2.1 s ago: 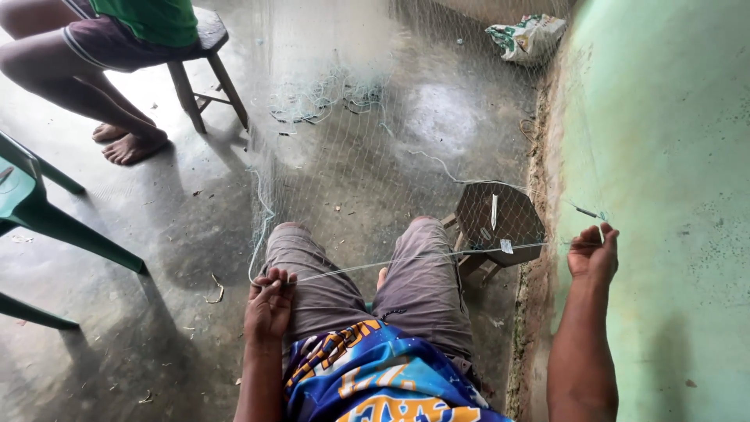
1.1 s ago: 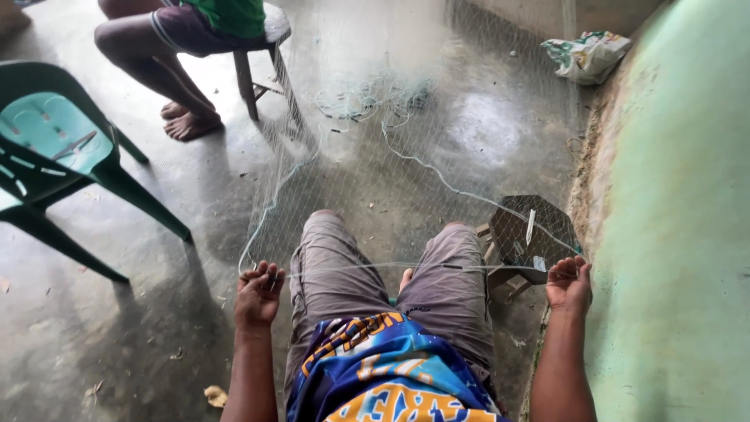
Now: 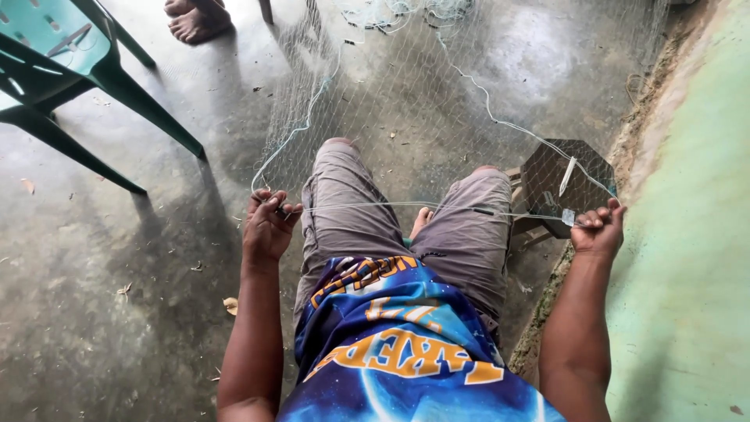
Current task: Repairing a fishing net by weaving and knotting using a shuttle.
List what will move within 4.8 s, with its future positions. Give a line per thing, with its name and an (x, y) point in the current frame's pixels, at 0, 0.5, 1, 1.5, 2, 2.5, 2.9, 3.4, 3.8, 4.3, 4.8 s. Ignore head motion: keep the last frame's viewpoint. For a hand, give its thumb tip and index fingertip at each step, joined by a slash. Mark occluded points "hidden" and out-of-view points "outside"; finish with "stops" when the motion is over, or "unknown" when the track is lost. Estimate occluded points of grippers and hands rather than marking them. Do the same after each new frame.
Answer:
fishing net with light blue rope: (422, 111) (435, 117) (433, 117) (435, 123) (403, 113) (396, 110) (387, 103) (413, 115) (413, 109) (469, 106) (436, 102)
left hand: (278, 200)/(266, 195) (273, 197)/(275, 192) (283, 200)/(288, 194) (271, 193)/(270, 193) (217, 175)/(215, 177) (181, 163)/(180, 166) (160, 164)/(165, 165) (237, 204)/(248, 188) (326, 168)/(328, 163) (425, 137)/(438, 138) (388, 151)/(392, 147)
right hand: (626, 204)/(614, 199) (624, 196)/(608, 194) (624, 196)/(604, 195) (612, 200)/(603, 197) (566, 206)/(559, 199) (536, 207)/(529, 199) (536, 199)/(525, 197) (555, 175)/(515, 144) (485, 163)/(478, 150) (505, 189)/(500, 177) (494, 170)/(488, 166)

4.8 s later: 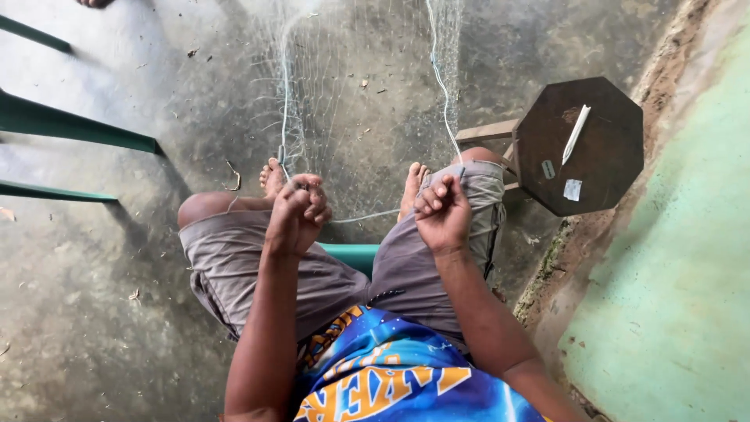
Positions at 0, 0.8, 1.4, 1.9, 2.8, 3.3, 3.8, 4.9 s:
fishing net with light blue rope: (366, 105) (337, 137) (327, 136) (309, 138) (281, 144) (246, 149) (224, 163) (246, 163)
small razor blade: (548, 169) (548, 169) (548, 169) (548, 169) (548, 169) (548, 169) (524, 178) (314, 204)
left hand: (309, 195)/(316, 182) (304, 207)/(305, 199) (290, 229)/(292, 231) (280, 232)/(279, 231) (260, 249)/(244, 246) (213, 266)/(207, 258) (249, 258)/(234, 251) (281, 232)/(268, 237)
right hand: (458, 176)/(447, 177) (406, 208)/(397, 211) (387, 212)/(379, 214) (374, 210)/(365, 213) (386, 209)/(376, 212) (520, 186)/(553, 174) (515, 184)/(525, 178) (307, 225)/(312, 218)

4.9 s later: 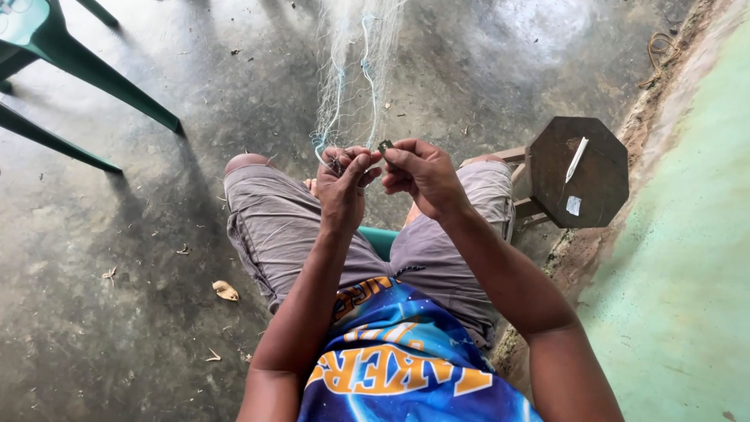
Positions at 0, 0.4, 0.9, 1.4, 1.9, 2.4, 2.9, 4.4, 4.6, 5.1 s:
fishing net with light blue rope: (354, 82) (353, 91) (355, 96) (356, 104) (340, 100) (337, 95) (331, 94) (332, 101) (333, 103) (358, 108)
small razor blade: (386, 147) (383, 142) (381, 141) (383, 147) (377, 143) (366, 147) (360, 151) (370, 151) (372, 151) (402, 158)
left hand: (364, 154)/(348, 160) (369, 153)/(352, 160) (368, 153)/(353, 160) (368, 153)/(353, 161) (352, 155)/(338, 162) (351, 159)/(334, 167) (347, 161)/(331, 166) (354, 159)/(341, 166) (357, 161)/(343, 168) (390, 167)/(376, 174)
right hand: (391, 150)/(392, 149) (386, 146)/(389, 143) (384, 146)/(386, 142) (386, 145)/(388, 139) (383, 146)/(383, 139) (363, 146)/(363, 146) (363, 150)/(362, 152) (369, 152)/(375, 149) (372, 153)/(378, 151) (401, 157)/(407, 157)

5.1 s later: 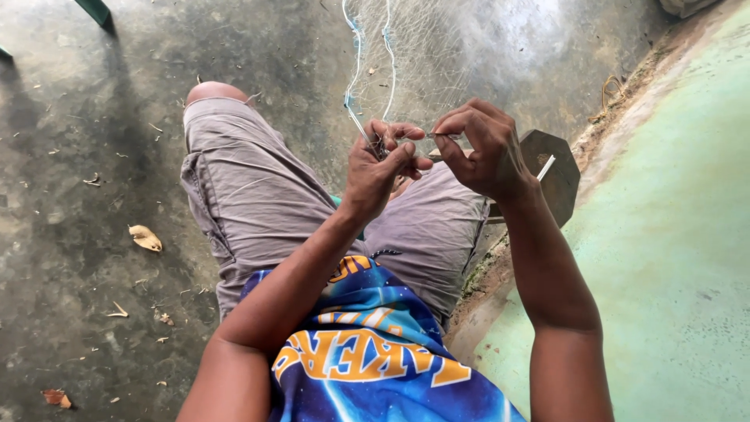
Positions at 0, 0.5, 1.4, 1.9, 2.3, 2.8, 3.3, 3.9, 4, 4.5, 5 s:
fishing net with light blue rope: (393, 64) (395, 68) (382, 72) (386, 72) (394, 64) (427, 55) (466, 61) (493, 61) (497, 61) (500, 63) (488, 63)
small razor blade: (438, 135) (437, 136) (433, 136) (435, 136) (521, 116) (502, 170) (518, 185) (534, 188) (536, 193) (539, 202) (529, 200)
left hand: (411, 141)/(391, 144) (413, 143)/(393, 145) (411, 141)/(391, 144) (410, 142)/(389, 144) (406, 142)/(391, 142) (394, 108)/(408, 121) (406, 101)/(415, 107) (431, 98)/(432, 104) (436, 102)/(438, 108) (449, 134)/(435, 131) (460, 132)/(453, 122)
right hand: (433, 134)/(439, 135) (434, 135)/(440, 137) (428, 137)/(437, 138) (429, 136)/(438, 137) (511, 126)/(505, 123) (500, 175)/(488, 149) (514, 187)/(514, 186) (529, 191)/(531, 190) (531, 196)/(532, 196) (534, 205)/(534, 205) (524, 203)/(525, 203)

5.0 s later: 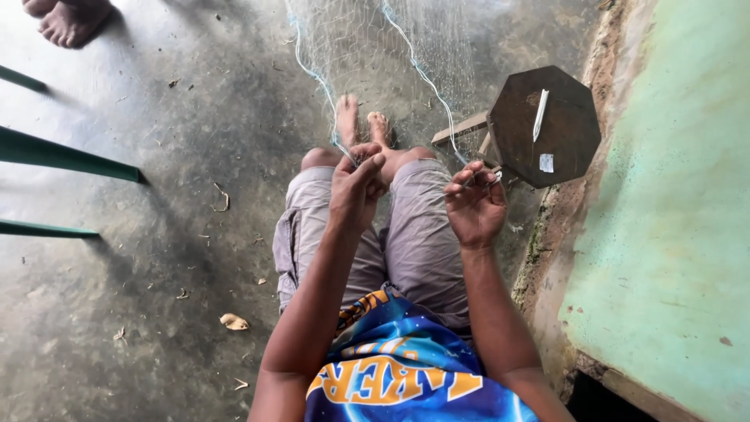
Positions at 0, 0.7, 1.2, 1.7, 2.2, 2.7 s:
fishing net with light blue rope: (381, 82) (379, 96) (359, 91) (331, 101) (325, 105) (333, 110)
small razor blade: (497, 176) (470, 183) hidden hidden hidden hidden
left hand: (382, 159)/(375, 151) (381, 168)/(379, 168) (371, 173)/(369, 171) (368, 177)/(364, 177) (374, 179)/(370, 179) (376, 178)/(372, 178)
right hand: (494, 180)/(493, 181) (479, 184)/(476, 182) (450, 179)/(446, 179) (382, 171)/(385, 168) stops

